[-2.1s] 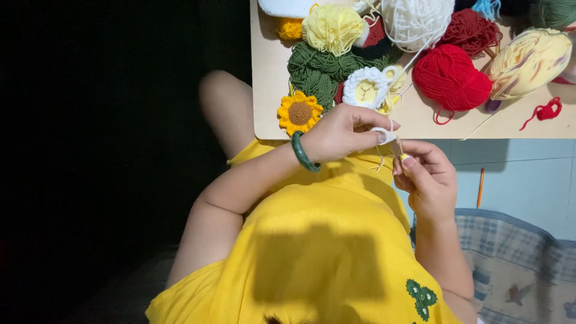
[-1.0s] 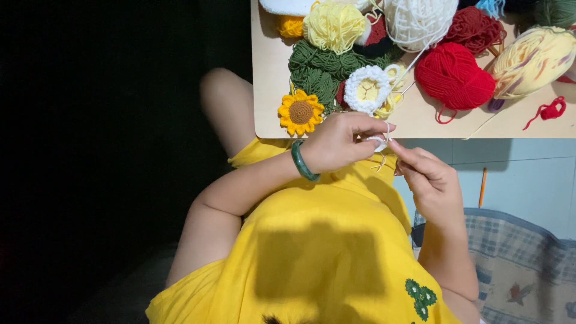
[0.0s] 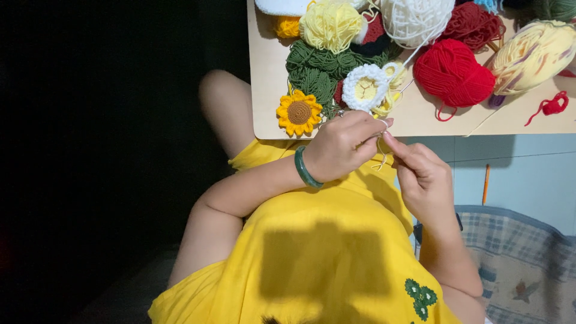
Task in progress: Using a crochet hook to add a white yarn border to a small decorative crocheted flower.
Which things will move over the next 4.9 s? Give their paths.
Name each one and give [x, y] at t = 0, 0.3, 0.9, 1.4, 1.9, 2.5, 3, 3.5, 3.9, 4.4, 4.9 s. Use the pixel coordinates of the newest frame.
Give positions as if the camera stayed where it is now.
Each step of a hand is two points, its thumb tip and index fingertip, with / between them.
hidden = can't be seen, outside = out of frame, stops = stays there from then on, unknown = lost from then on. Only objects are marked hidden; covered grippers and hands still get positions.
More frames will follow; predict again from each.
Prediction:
yellow-handled crochet hook: [391, 146] [390, 144] [390, 143] [391, 141] [394, 143] [404, 150] [412, 160] [403, 141] [406, 143] [400, 154] [404, 156]
small crocheted flower with thin white border: [378, 138] [380, 136] [383, 134] [386, 131] [378, 135] [387, 134] [398, 147] [390, 131] [383, 132] [377, 135] [388, 145]
left hand: [375, 134]/[387, 128] [377, 123]/[390, 122] [383, 121]/[392, 120] [384, 128]/[389, 108] [379, 131]/[386, 116] [382, 137]/[395, 122] [390, 144]/[427, 125] [391, 131]/[402, 104] [388, 131]/[399, 106] [382, 136]/[395, 117] [390, 146]/[404, 126]
right hand: [402, 157]/[388, 137] [391, 150]/[387, 126] [398, 148]/[393, 125] [392, 145]/[397, 131] [410, 154]/[389, 132] [407, 155]/[402, 130] [416, 165]/[416, 145] [406, 144]/[414, 127] [409, 149]/[405, 138] [408, 161]/[401, 153] [406, 160]/[404, 136]

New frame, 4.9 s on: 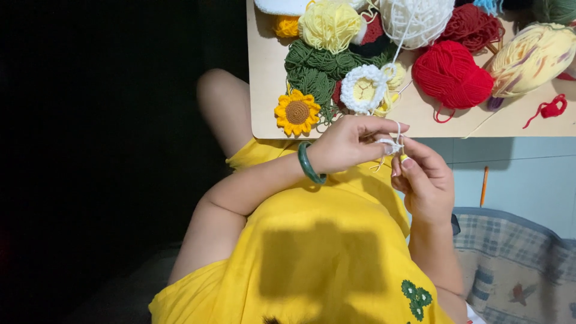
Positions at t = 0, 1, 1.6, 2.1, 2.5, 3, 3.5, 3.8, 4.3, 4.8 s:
yellow-handled crochet hook: [404, 157] [397, 152] [394, 144] [392, 146] [394, 145] [398, 147] [401, 152] [399, 155] [398, 146] [400, 151]
small crocheted flower with thin white border: [388, 146] [379, 143] [382, 132] [385, 130] [386, 134] [382, 138] [387, 141] [385, 141] [383, 133] [376, 135]
left hand: [390, 148]/[405, 127] [380, 142]/[394, 126] [381, 125]/[393, 120] [387, 126]/[399, 115] [385, 138]/[393, 108] [381, 135]/[391, 116] [385, 139]/[395, 123] [384, 137]/[402, 125] [386, 136]/[394, 115] [380, 135]/[392, 121]
right hand: [406, 161]/[404, 138] [411, 166]/[393, 145] [400, 149]/[391, 127] [395, 149]/[395, 130] [398, 145]/[402, 129] [412, 159]/[392, 139] [405, 156]/[404, 131] [402, 157]/[397, 139] [400, 147]/[404, 136] [408, 156]/[397, 148]

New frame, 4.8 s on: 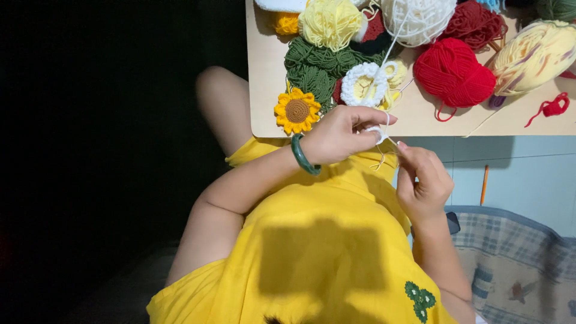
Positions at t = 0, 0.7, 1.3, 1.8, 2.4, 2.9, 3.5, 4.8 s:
yellow-handled crochet hook: [400, 150] [399, 154] [397, 151] [394, 149] [389, 140] [400, 147] [398, 151] [403, 165]
small crocheted flower with thin white border: [376, 134] [384, 144] [378, 142] [380, 136] [383, 128] [381, 135] [384, 135] [381, 144]
left hand: [381, 134]/[392, 119] [386, 145]/[398, 126] [380, 140]/[391, 130] [378, 134]/[390, 129] [382, 130]/[390, 106] [378, 135]/[388, 122] [387, 137]/[397, 120] [384, 144]/[399, 130]
right hand: [409, 155]/[397, 147] [401, 159]/[398, 139] [407, 164]/[391, 143] [401, 155]/[392, 132] [391, 142]/[396, 125] [409, 155]/[393, 136] [400, 154]/[396, 129] [406, 167]/[404, 155]

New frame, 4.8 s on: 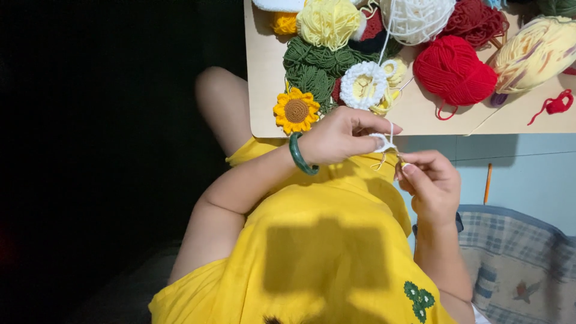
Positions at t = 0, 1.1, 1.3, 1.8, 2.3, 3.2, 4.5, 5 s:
yellow-handled crochet hook: [403, 164] [399, 155] [399, 151] [399, 141] [411, 153] [406, 149] [406, 155] [402, 159]
small crocheted flower with thin white border: [381, 142] [380, 144] [382, 140] [387, 131] [392, 136] [387, 134] [388, 144] [385, 144]
left hand: [384, 143]/[398, 129] [381, 143]/[394, 137] [382, 135]/[396, 131] [389, 132]/[393, 113] [394, 141]/[405, 125] [390, 137]/[401, 109] [392, 147]/[404, 127] [387, 145]/[398, 132]
right hand: [407, 165]/[404, 154] [416, 168]/[397, 151] [411, 159]/[398, 140] [402, 145]/[403, 131] [416, 159]/[412, 134] [408, 152]/[414, 137] [409, 159]/[407, 137] [410, 168]/[400, 150]

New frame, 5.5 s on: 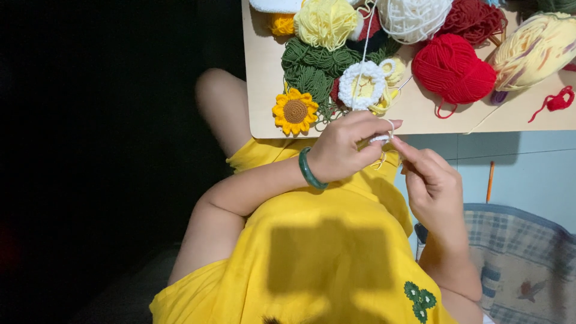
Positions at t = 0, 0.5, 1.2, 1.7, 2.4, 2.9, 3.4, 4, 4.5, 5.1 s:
yellow-handled crochet hook: [400, 152] [392, 145] [394, 140] [397, 144] [400, 152] [400, 144] [401, 150] [405, 153] [400, 154] [400, 147]
small crocheted flower with thin white border: [380, 140] [381, 126] [387, 129] [379, 133] [384, 137] [384, 132] [378, 133] [387, 143] [381, 144] [384, 136]
left hand: [382, 138]/[395, 127] [383, 125]/[390, 116] [385, 130]/[391, 104] [380, 132]/[385, 109] [386, 137]/[397, 120] [387, 133]/[397, 109] [378, 134]/[396, 119] [389, 146]/[401, 126] [384, 144]/[394, 131] [386, 132]/[398, 130]
right hand: [415, 163]/[397, 142] [394, 149]/[393, 125] [396, 144]/[400, 129] [410, 155]/[390, 133] [404, 154]/[398, 130] [401, 145]/[408, 134] [409, 155]/[398, 151] [408, 158]/[406, 137] [414, 164]/[395, 148] [408, 151]/[397, 133]

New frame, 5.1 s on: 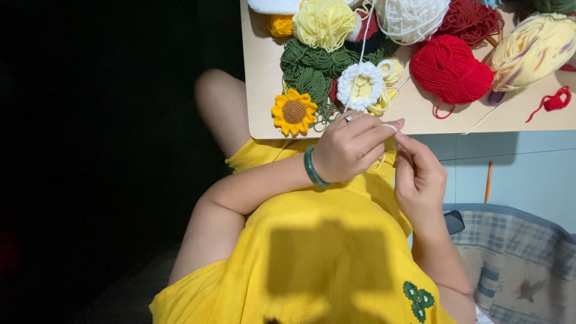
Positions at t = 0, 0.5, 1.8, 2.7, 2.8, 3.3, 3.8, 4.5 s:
yellow-handled crochet hook: [399, 148] [393, 140] [396, 150] [401, 152] [401, 154] [400, 155] [397, 157] [405, 162]
left hand: [385, 132]/[397, 131] [386, 130]/[392, 108] [388, 134]/[400, 121] [378, 140]/[391, 123] [379, 140]/[395, 123] [387, 146]/[398, 120] [378, 148]/[397, 127] [381, 146]/[403, 128]
right hand: [407, 152]/[396, 134] [395, 142]/[401, 127] [400, 153]/[396, 127] [408, 157]/[398, 151] [407, 159]/[399, 154] [404, 158]/[402, 145] [399, 157]/[401, 152] [409, 164]/[408, 162]

